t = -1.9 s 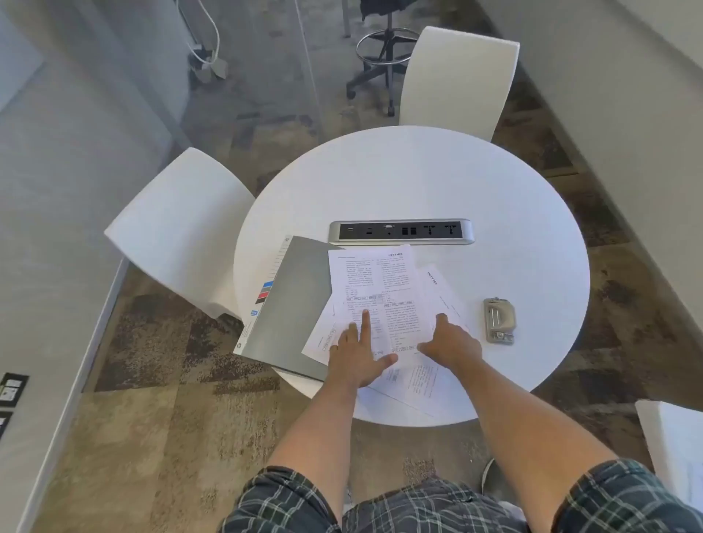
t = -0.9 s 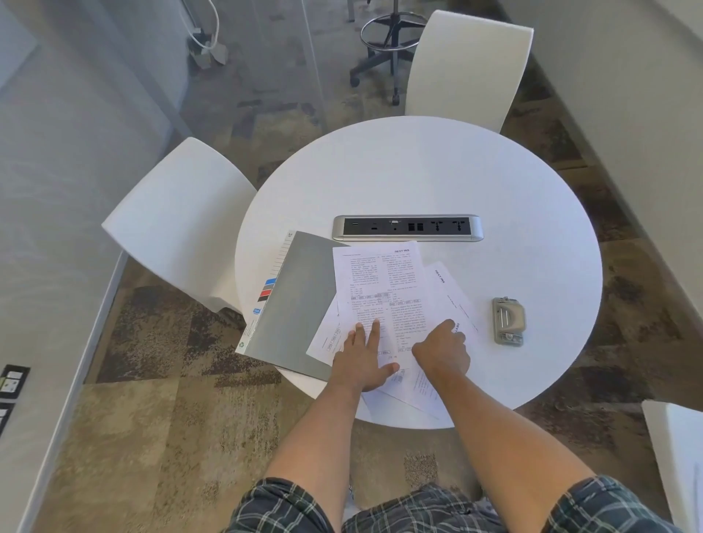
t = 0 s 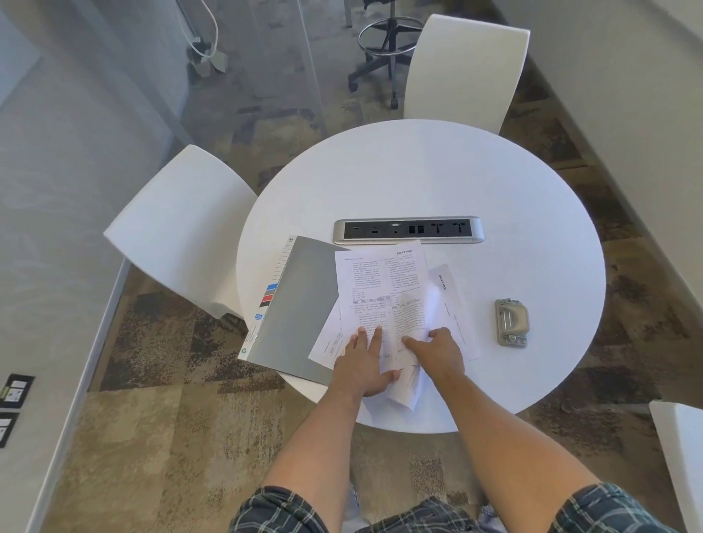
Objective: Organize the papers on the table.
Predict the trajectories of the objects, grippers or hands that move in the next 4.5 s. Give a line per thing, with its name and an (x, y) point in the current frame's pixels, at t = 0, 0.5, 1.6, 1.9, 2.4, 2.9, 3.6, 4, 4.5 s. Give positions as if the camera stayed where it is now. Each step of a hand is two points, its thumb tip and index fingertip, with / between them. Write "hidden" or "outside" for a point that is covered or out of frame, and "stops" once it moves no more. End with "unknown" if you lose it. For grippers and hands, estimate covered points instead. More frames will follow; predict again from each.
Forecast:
printed paper sheet: (384, 304) (384, 305) (361, 328) (361, 334) (364, 334) (351, 320) (326, 283) (336, 284) hidden
printed paper sheet: (409, 390) (409, 390) (409, 390) (409, 390) (460, 372) (493, 324) (448, 356) (439, 329) (455, 387)
left hand: (398, 371)/(376, 326) (396, 364)/(370, 327) (323, 343)/(327, 344) (322, 345)/(326, 344) (325, 345)/(330, 345) (321, 339)/(324, 343) (347, 314)/(341, 321) (358, 320)/(362, 310) (367, 299)/(381, 311)
right hand: (404, 339)/(428, 338) (423, 327)/(424, 330) (455, 351)/(464, 333) (452, 358)/(467, 326) (464, 337)/(464, 329) (504, 294)/(500, 302) (455, 320)/(460, 320) (441, 326)/(453, 296) (444, 320)/(445, 304)

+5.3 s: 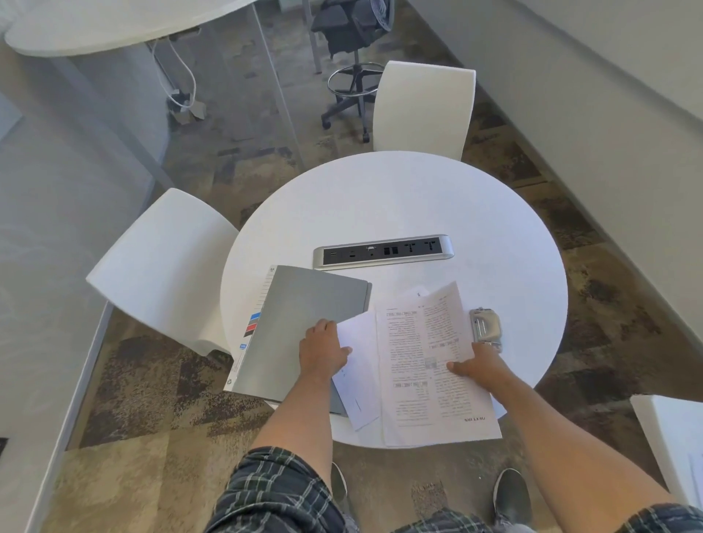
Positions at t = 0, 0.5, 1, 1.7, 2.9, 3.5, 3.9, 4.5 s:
printed paper sheet: (431, 368) (433, 372) (441, 342) (448, 330) (423, 296) (416, 305) (413, 297) (416, 309)
mostly blank paper sheet: (358, 368) (362, 369) (363, 312) (359, 316) hidden hidden hidden hidden
left hand: (349, 346)/(331, 326) (357, 357)/(335, 327) (320, 321)/(315, 327) (328, 340)/(323, 350) (378, 309)/(378, 310) (403, 321)/(395, 295) (397, 320)/(387, 295) (389, 330)/(382, 305)
right hand: (448, 369)/(449, 360) (450, 371)/(451, 363) (465, 346)/(465, 337) (477, 312)/(477, 304) (447, 324)/(449, 294) (437, 324)/(436, 304) (433, 324)/(437, 302) (437, 326)/(444, 317)

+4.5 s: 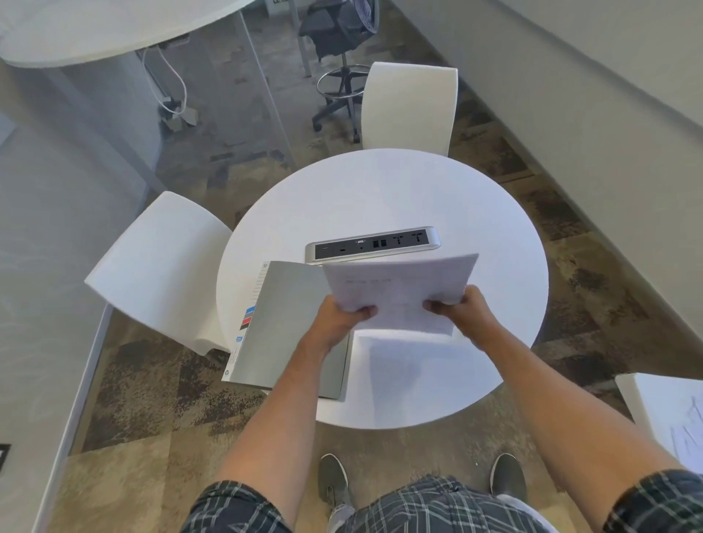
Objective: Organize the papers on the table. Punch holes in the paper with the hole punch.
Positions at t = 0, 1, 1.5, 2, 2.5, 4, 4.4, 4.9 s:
metal hole punch: (471, 305) (471, 305) (471, 305) (471, 305) (458, 309) (439, 327) stops
printed paper sheet: (401, 293) (402, 320) (402, 346) (398, 348) (393, 340) (394, 347) stops
left hand: (376, 314)/(369, 291) (378, 314)/(375, 307) (360, 342)/(362, 345) (358, 344)/(362, 346) (356, 341)/(358, 344) (356, 346)/(362, 349) stops
right hand: (421, 308)/(428, 301) (426, 315)/(424, 306) (436, 328)/(443, 322) (481, 310)/(490, 307) (469, 311)/(468, 307) (445, 332)/(453, 343) (442, 327)/(465, 343) (443, 328)/(465, 344)

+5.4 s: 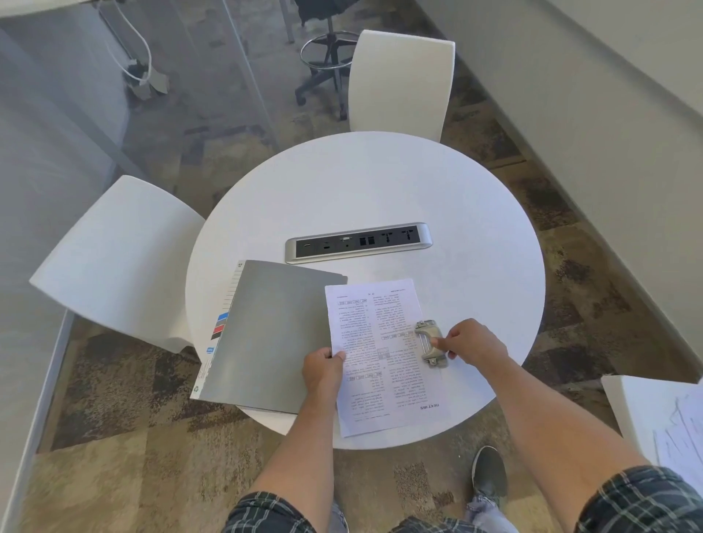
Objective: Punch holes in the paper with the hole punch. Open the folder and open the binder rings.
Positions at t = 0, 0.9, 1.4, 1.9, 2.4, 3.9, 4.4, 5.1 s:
grey ring binder: (270, 334) (270, 334) (270, 334) (270, 334) (270, 334) (268, 331) (260, 328) (266, 350)
metal hole punch: (431, 343) (431, 342) (463, 331) (471, 327) stops
printed paper sheet: (382, 355) (381, 353) (384, 358) (411, 356) stops
left hand: (341, 355)/(347, 358) (343, 355)/(347, 359) (342, 356)/(348, 357) (366, 351)/(369, 360) (350, 354)/(338, 339) (334, 361)/(330, 338) (308, 345)/(313, 326) (220, 313)/(235, 280)
right hand: (431, 342)/(455, 355) (435, 340)/(452, 352) (474, 323)/(485, 341) (484, 321)/(496, 330) (434, 351)/(435, 330) (351, 386)/(345, 364) (340, 382)/(333, 356) (319, 375)/(333, 359)

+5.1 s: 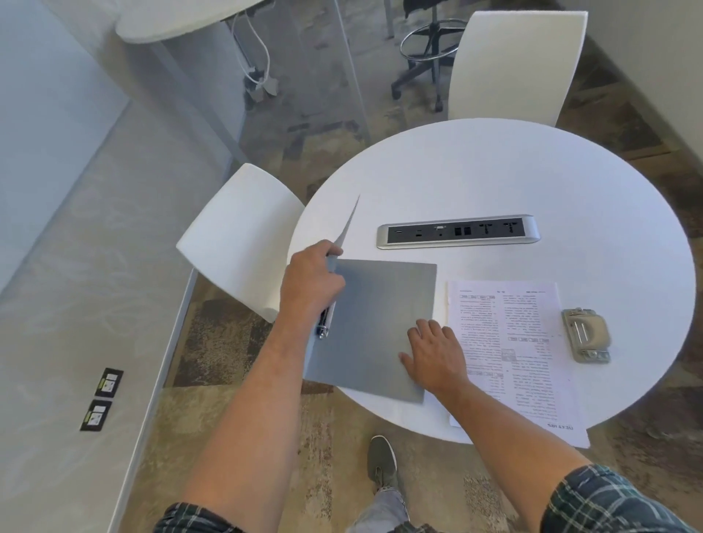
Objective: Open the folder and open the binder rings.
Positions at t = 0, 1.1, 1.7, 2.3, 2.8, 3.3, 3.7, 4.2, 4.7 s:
grey ring binder: (357, 324) (330, 339) (340, 335) (349, 335) stops
left hand: (325, 281)/(339, 253) (260, 349)/(246, 315) (339, 363)/(338, 342) (349, 355)/(351, 351) (354, 351)/(353, 355) (357, 363)/(364, 353) (357, 364)/(358, 358) (355, 364)/(356, 357) (362, 362)/(359, 344)
right hand: (404, 357)/(419, 345) (400, 371)/(404, 332) (413, 368)/(418, 327) (424, 368)/(429, 334) (383, 376)/(367, 341) (371, 370)/(362, 350) (372, 368)/(362, 348) (376, 364)/(364, 346) (398, 349)/(391, 332)

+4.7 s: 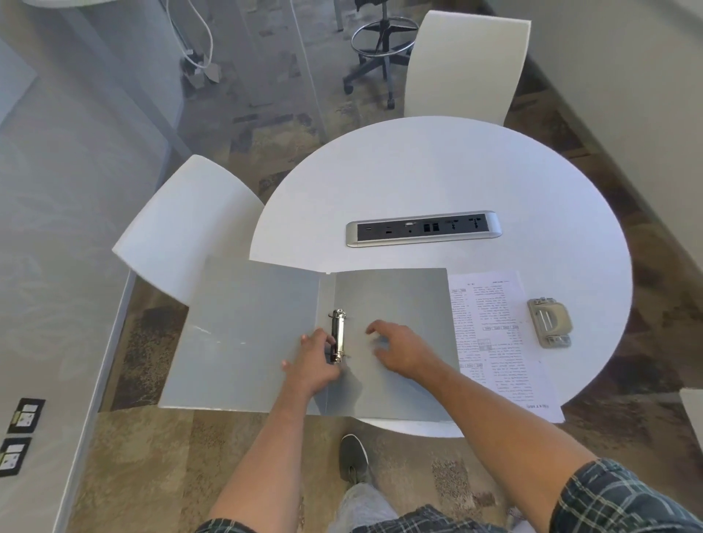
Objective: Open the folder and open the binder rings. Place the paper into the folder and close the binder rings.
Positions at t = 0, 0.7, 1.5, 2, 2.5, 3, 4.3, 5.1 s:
printed paper sheet: (498, 343) (498, 343) (496, 346) (503, 337) (546, 284) (384, 329) (398, 355) (394, 350)
left hand: (341, 367)/(336, 348) (355, 379)/(338, 337) (354, 379)/(337, 338) (358, 382)/(340, 337) (371, 354)/(348, 325) (349, 309)/(347, 306) (400, 334)/(391, 329) (346, 325)/(343, 326)
right hand: (379, 351)/(370, 333) (503, 365)/(554, 368) (499, 369)/(538, 370) (530, 345)/(532, 340) (596, 313)/(585, 315) (431, 326)/(427, 332) (411, 335)/(405, 325) (416, 342)/(411, 335)

